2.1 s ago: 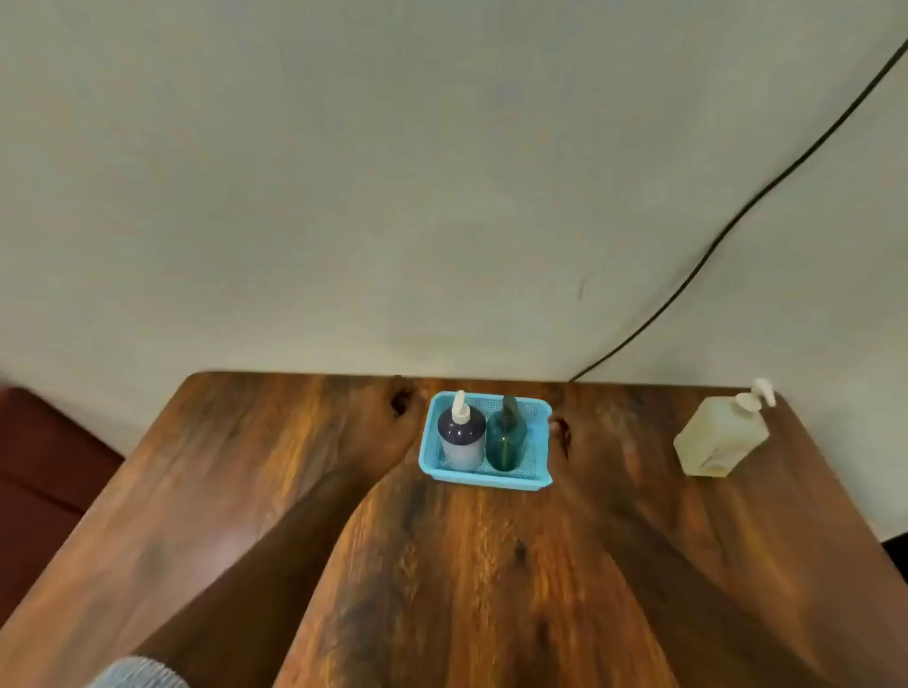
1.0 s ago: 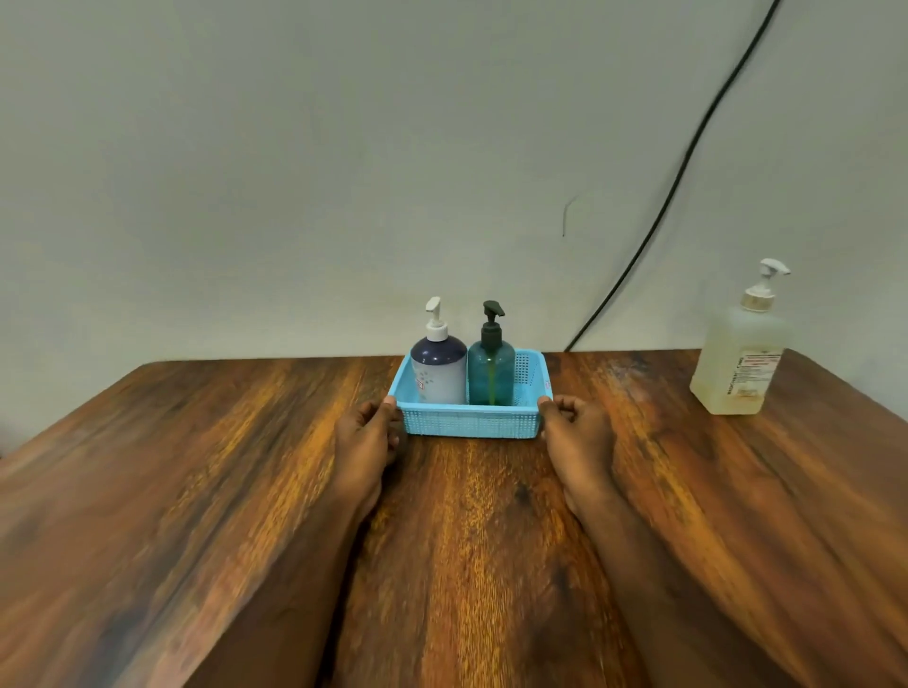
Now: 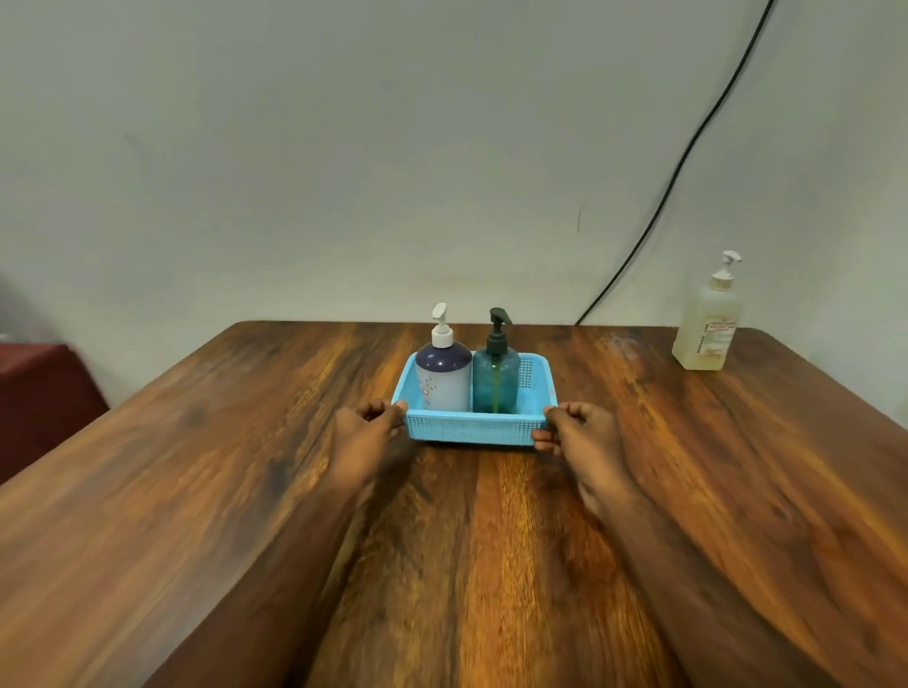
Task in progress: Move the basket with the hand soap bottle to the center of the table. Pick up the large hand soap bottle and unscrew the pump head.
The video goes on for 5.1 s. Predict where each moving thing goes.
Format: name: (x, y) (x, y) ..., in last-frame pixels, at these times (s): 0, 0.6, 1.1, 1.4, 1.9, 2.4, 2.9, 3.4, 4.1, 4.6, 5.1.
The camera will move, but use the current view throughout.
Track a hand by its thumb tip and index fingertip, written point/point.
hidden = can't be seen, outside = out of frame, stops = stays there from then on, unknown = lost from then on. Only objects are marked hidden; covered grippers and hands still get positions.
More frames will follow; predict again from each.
light blue plastic basket: (475, 404) (459, 475) (454, 490) (444, 486) stops
purple and white pump bottle: (444, 374) (425, 431) (416, 444) stops
green bottle: (495, 379) (486, 441) (480, 455) stops
large translucent hand soap bottle: (707, 328) (707, 328) (707, 328) (707, 328) (707, 328) (707, 328) (708, 323) (702, 325) (708, 425) (712, 486) (710, 489)
white pump head with tube: (725, 270) (725, 270) (725, 270) (725, 270) (725, 270) (725, 270) (725, 270) (725, 270) (741, 348) (751, 403) (748, 403)
dark green pump head with tube: (498, 332) (487, 390) (484, 401) stops
left hand: (401, 401)/(404, 407) (374, 467)/(376, 480) (358, 490)/(363, 497) (362, 468)/(351, 474) (654, 406)/(637, 414) (664, 338)/(665, 341) (663, 334)/(664, 335) (646, 322)/(646, 325) (695, 450)/(658, 398) (754, 545)/(706, 450) (743, 548)/(712, 460)
right hand: (549, 407)/(545, 411) (546, 482)/(545, 488) (545, 498)/(544, 503) (555, 482)/(559, 490) (671, 428)/(686, 426) (737, 363)/(759, 357) (695, 326)/(746, 321) (693, 319)/(737, 312) (700, 424)/(757, 394) (698, 485)/(783, 459) (758, 485)/(783, 455)

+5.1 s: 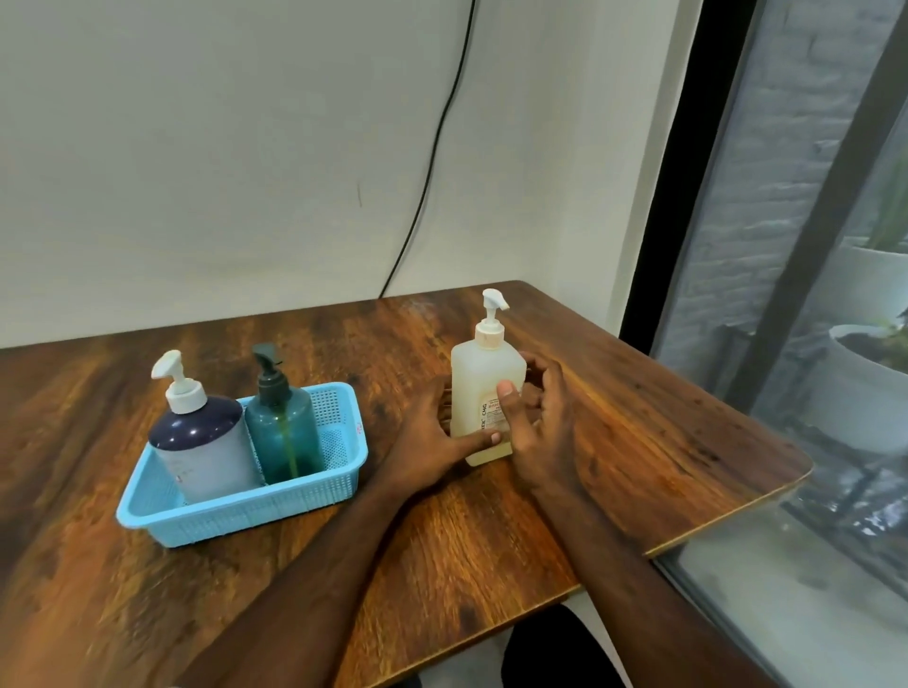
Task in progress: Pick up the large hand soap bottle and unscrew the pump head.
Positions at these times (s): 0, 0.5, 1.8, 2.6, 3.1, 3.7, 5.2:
white pump head with tube: (491, 319) (491, 316) (489, 312) (490, 316) (490, 315) (489, 313) (574, 179)
left hand: (508, 431)/(476, 370) (501, 434)/(470, 376) (490, 427)/(470, 375) (491, 427)/(472, 377) (487, 429)/(471, 378) (487, 427)/(473, 376) (487, 404)/(446, 359)
right hand: (505, 378)/(522, 355) (464, 331)/(481, 328) (481, 326)/(505, 312) (498, 321)/(485, 314) (493, 325)/(492, 311) (482, 330)/(499, 319) (566, 180)/(571, 182)

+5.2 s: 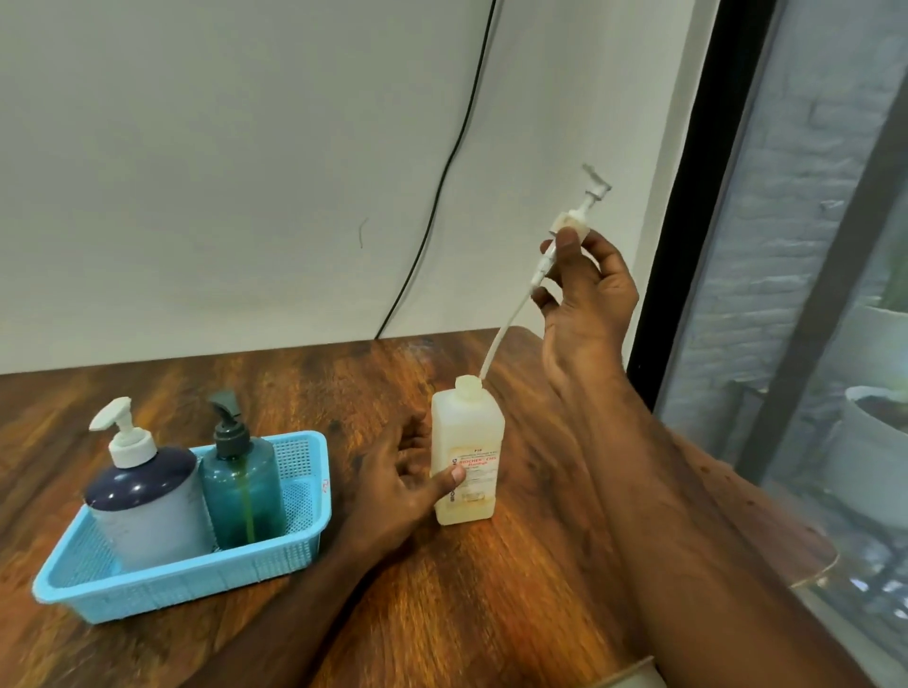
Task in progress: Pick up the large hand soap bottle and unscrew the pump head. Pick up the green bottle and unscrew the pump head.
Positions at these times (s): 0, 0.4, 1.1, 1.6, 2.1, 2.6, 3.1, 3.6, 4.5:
green bottle: (243, 492) (243, 492) (243, 492) (243, 492) (243, 492) (234, 495) (337, 468) (390, 590) (402, 535)
large translucent hand soap bottle: (467, 454) (485, 461) (466, 476) stops
white pump head with tube: (566, 233) (547, 384) (577, 449) (593, 457) stops
dark green pump head with tube: (230, 426) (230, 426) (230, 426) (230, 426) (230, 426) (232, 426) (375, 372) (396, 493) (414, 449)
left hand: (466, 469)/(429, 413) (455, 456)/(424, 417) (432, 436)/(428, 428) (417, 473)/(417, 480) (277, 494)/(265, 513) (146, 496)/(147, 516) (304, 512)/(272, 504) (423, 643)/(385, 520) (430, 552)/(410, 475)
right hand: (558, 233)/(564, 235) (534, 384)/(543, 383) (564, 452)/(582, 434) (486, 509)/(497, 503) (344, 510)/(348, 505) (205, 510)/(244, 428) (314, 454)/(367, 394) (371, 593)/(406, 492) (407, 466)/(417, 449)

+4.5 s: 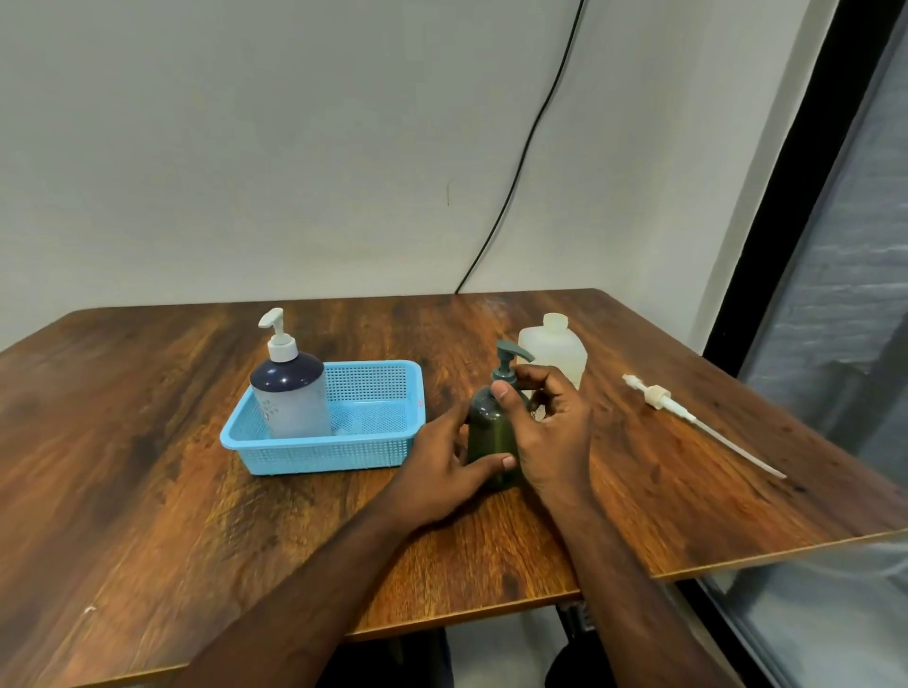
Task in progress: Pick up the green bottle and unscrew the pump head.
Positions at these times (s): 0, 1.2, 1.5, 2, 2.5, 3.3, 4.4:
dark green pump head with tube: (506, 366) (506, 366) (505, 369) (507, 363) (513, 358) (648, 227) (607, 417)
left hand: (515, 453)/(499, 392) (514, 455)/(504, 393) (512, 455)/(502, 396) (515, 454)/(506, 393) (517, 451)/(497, 389) (518, 455)/(479, 375) (519, 459)/(472, 383)
right hand: (499, 381)/(510, 365) (501, 382)/(539, 350) (519, 379)/(538, 349) (504, 379)/(535, 351) (518, 369)/(530, 343) (644, 233)/(674, 225) (586, 420)/(616, 390)

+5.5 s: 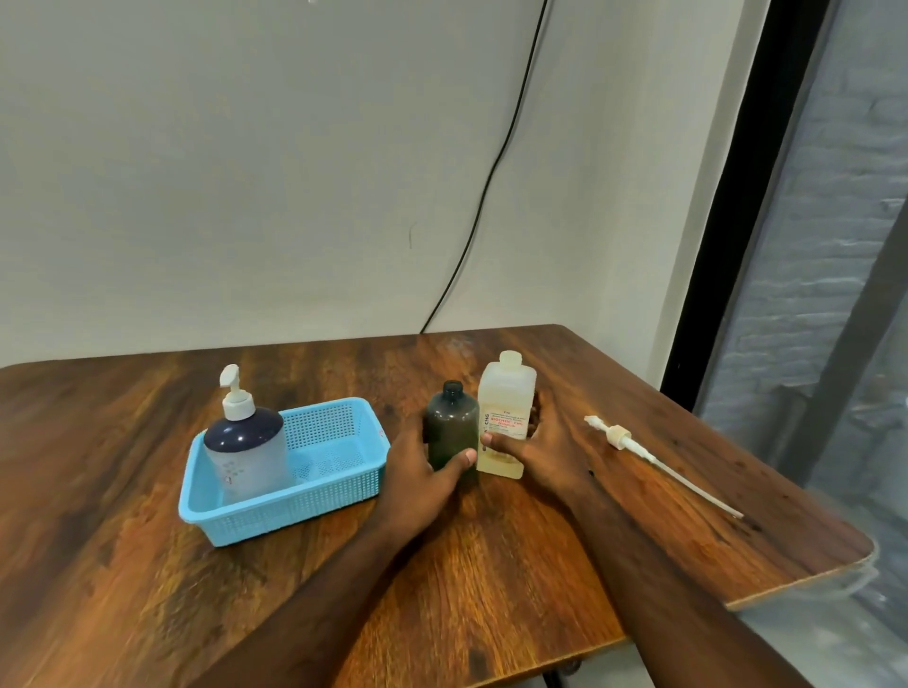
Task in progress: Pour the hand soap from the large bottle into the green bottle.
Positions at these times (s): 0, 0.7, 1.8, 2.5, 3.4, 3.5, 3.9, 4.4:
green bottle: (451, 431) (458, 410) (447, 410) stops
large translucent hand soap bottle: (505, 416) (479, 344) (487, 358) stops
left hand: (475, 452)/(445, 406) (477, 431)/(450, 386) (464, 433)/(445, 391) (458, 435)/(441, 392) stops
right hand: (482, 433)/(516, 387) (477, 402)/(517, 356) (492, 415)/(524, 362) (492, 411)/(518, 360) (499, 403)/(514, 358) stops

